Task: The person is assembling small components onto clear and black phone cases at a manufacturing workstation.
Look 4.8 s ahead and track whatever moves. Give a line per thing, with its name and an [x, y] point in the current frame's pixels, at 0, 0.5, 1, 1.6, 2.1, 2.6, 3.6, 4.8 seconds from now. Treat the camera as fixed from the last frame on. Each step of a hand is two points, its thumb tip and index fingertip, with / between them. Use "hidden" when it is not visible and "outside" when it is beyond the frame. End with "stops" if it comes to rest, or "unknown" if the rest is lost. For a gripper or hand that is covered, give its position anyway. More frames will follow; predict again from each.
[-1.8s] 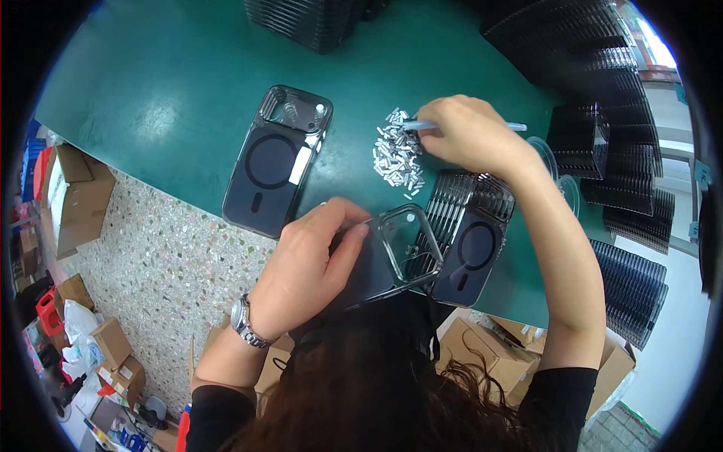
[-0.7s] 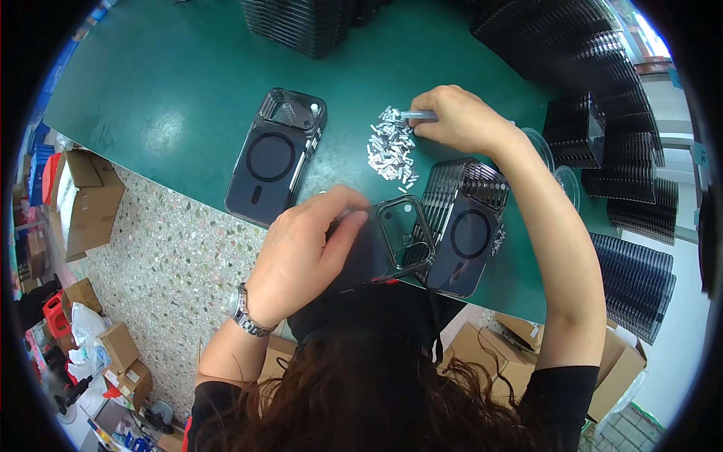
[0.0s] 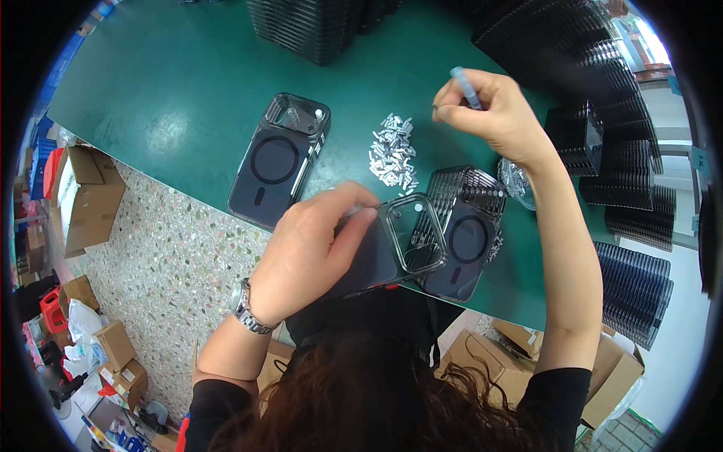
light blue pen-shaped tool: [469, 93] [523, 114] [463, 165] [435, 199] [437, 177] [544, 213] [552, 227] [498, 237]
clear and black phone case: [374, 249] [391, 243] [406, 247] [402, 250] [404, 245] [410, 246] [277, 150] [279, 160]
clear and black phone case: [468, 238] [468, 238] [468, 238] [468, 238] [468, 238] [468, 238] [468, 238] [447, 175]
left hand: [363, 214]/[364, 206] [385, 205]/[383, 194] [418, 179]/[412, 173] [400, 202]/[396, 194] [408, 199]/[399, 190] [404, 197]/[396, 189] [297, 172]/[254, 117] [466, 211]/[448, 93]
right hand: [441, 118]/[447, 118] [476, 134]/[469, 119] [447, 185]/[441, 163] [438, 202]/[443, 193] [435, 191]/[437, 181] [437, 208]/[446, 198] [548, 225]/[552, 209] [499, 236]/[499, 231]

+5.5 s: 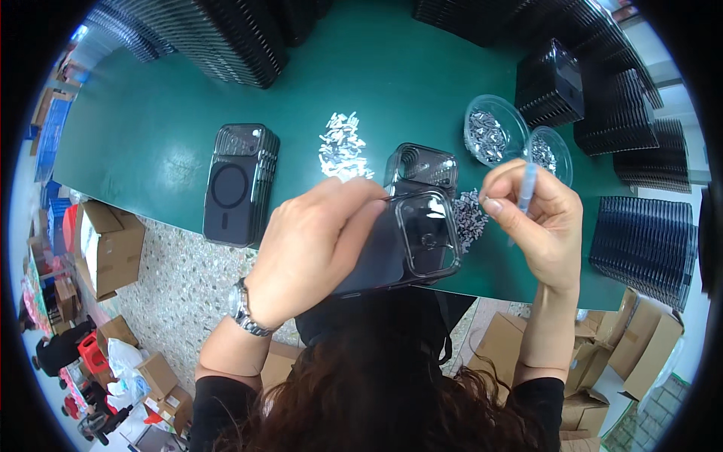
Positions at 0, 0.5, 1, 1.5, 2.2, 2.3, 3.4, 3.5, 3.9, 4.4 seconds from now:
light blue pen-shaped tool: [525, 194] [416, 206] [415, 202] [512, 200] [455, 167] [452, 161] [370, 104] [372, 94] [356, 141] [352, 186]
clear and black phone case: [381, 245] [378, 256] [374, 264] [361, 254] [336, 241] [334, 241] [315, 256] [314, 253] [320, 243] [340, 253]
left hand: [366, 207]/[369, 199] [373, 213]/[374, 207] [379, 219]/[365, 213] [356, 209]/[346, 207] [326, 204]/[318, 206] [326, 204]/[317, 206] [308, 218]/[308, 214] [305, 218]/[306, 211] [312, 199]/[312, 195] [336, 205]/[332, 197]
right hand: [485, 208]/[485, 195] [421, 210]/[418, 198] [412, 217]/[405, 197] [399, 215]/[389, 192] [368, 201]/[355, 187] [368, 200]/[354, 186] [366, 113]/[360, 102] [365, 111]/[366, 100] [341, 169]/[338, 154] [366, 194]/[353, 186]

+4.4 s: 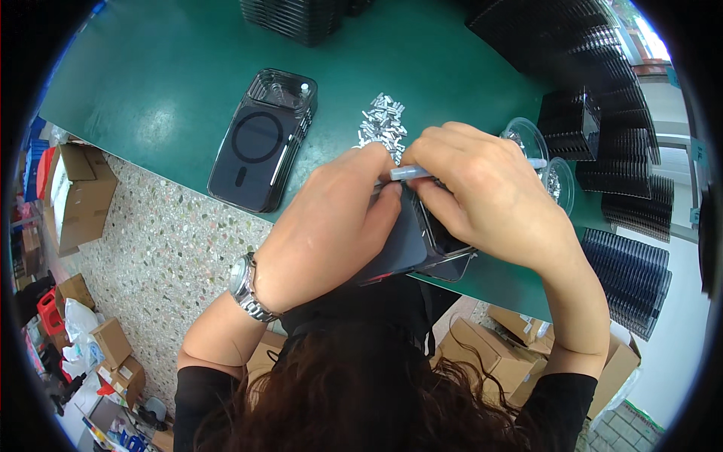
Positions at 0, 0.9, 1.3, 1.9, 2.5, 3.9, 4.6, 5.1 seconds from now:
light blue pen-shaped tool: [418, 172] [551, 194] [570, 209] [585, 192] [550, 205] [503, 214] [476, 227] [467, 208]
clear and black phone case: [399, 238] [405, 234] [430, 240] [418, 185] [260, 122] [258, 135] stops
clear and black phone case: [448, 264] [448, 264] [448, 264] [448, 264] [448, 264] [359, 152] [433, 270] [430, 264]
left hand: [393, 187]/[388, 177] [390, 181]/[387, 177] [416, 183]/[419, 179] [407, 199]/[422, 157] [291, 139]/[253, 73] [340, 113]/[351, 63] [428, 221]/[438, 210] [437, 219]/[430, 211]
right hand: [429, 184]/[421, 172] [440, 195]/[441, 182] [466, 203]/[469, 194] [468, 192]/[494, 158] [537, 200]/[546, 179] [496, 218]/[497, 215] [470, 232]/[482, 215] [459, 218]/[466, 207]

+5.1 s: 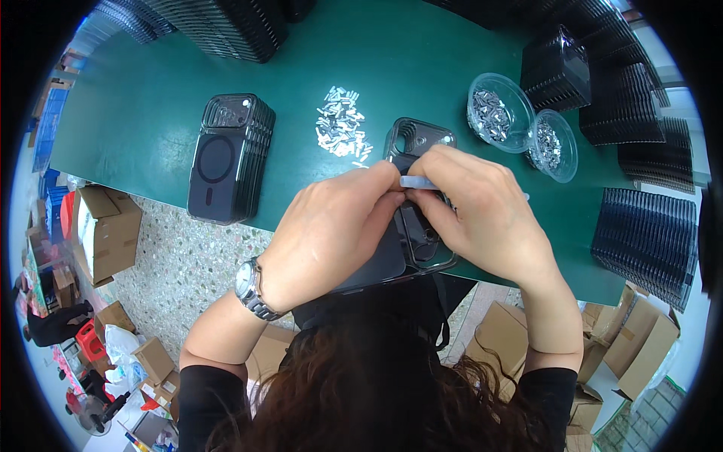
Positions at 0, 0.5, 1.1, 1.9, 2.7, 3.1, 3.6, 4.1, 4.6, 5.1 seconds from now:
light blue pen-shaped tool: [425, 183] [540, 199] [385, 95] [366, 106] [415, 134] [415, 143] [397, 169] [401, 173] [521, 181] [519, 129]
clear and black phone case: [386, 249] [387, 242] [341, 248] [324, 232] [359, 230] [367, 225] [366, 229] [366, 234] [373, 227] [265, 151]
left hand: [394, 200]/[386, 193] [380, 203]/[386, 191] [337, 207]/[336, 197] [313, 197]/[313, 191] [359, 175]/[358, 171] [368, 166]/[365, 161] [361, 181]/[356, 173] [358, 184]/[357, 172] [355, 180]/[345, 169] [282, 185]/[256, 115]
right hand: [420, 195]/[422, 182] [427, 208]/[417, 179] [375, 101]/[381, 89] [365, 119]/[372, 111] [395, 156]/[385, 140] [398, 164]/[394, 149] [402, 175]/[397, 164] [399, 185]/[400, 169] [395, 184]/[402, 167] [505, 139]/[509, 105]

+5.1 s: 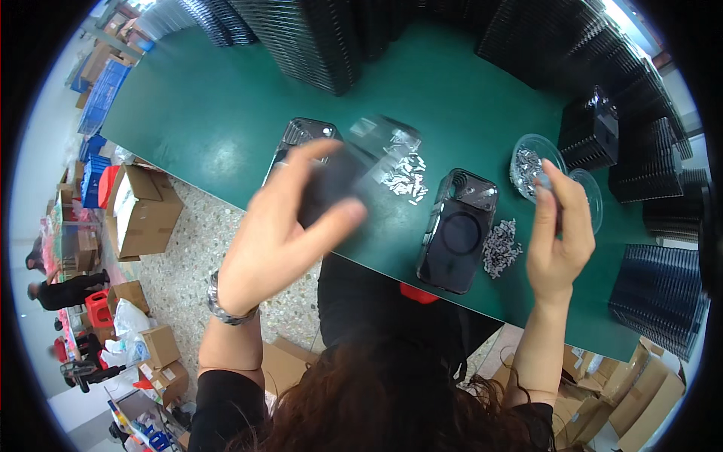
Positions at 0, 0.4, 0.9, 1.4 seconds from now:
light blue pen-shaped tool: [546, 184] [551, 239] [527, 253] [519, 235]
clear and black phone case: [345, 177] [291, 176] [302, 171] [302, 171]
clear and black phone case: [459, 232] [459, 232] [459, 232] [395, 185]
left hand: [353, 208]/[335, 145] [314, 192]/[273, 144] [472, 263]/[491, 188] [390, 177]/[379, 109]
right hand: [534, 192]/[539, 164] [545, 235]/[548, 219] [521, 248]/[520, 241] [517, 239]/[520, 240]

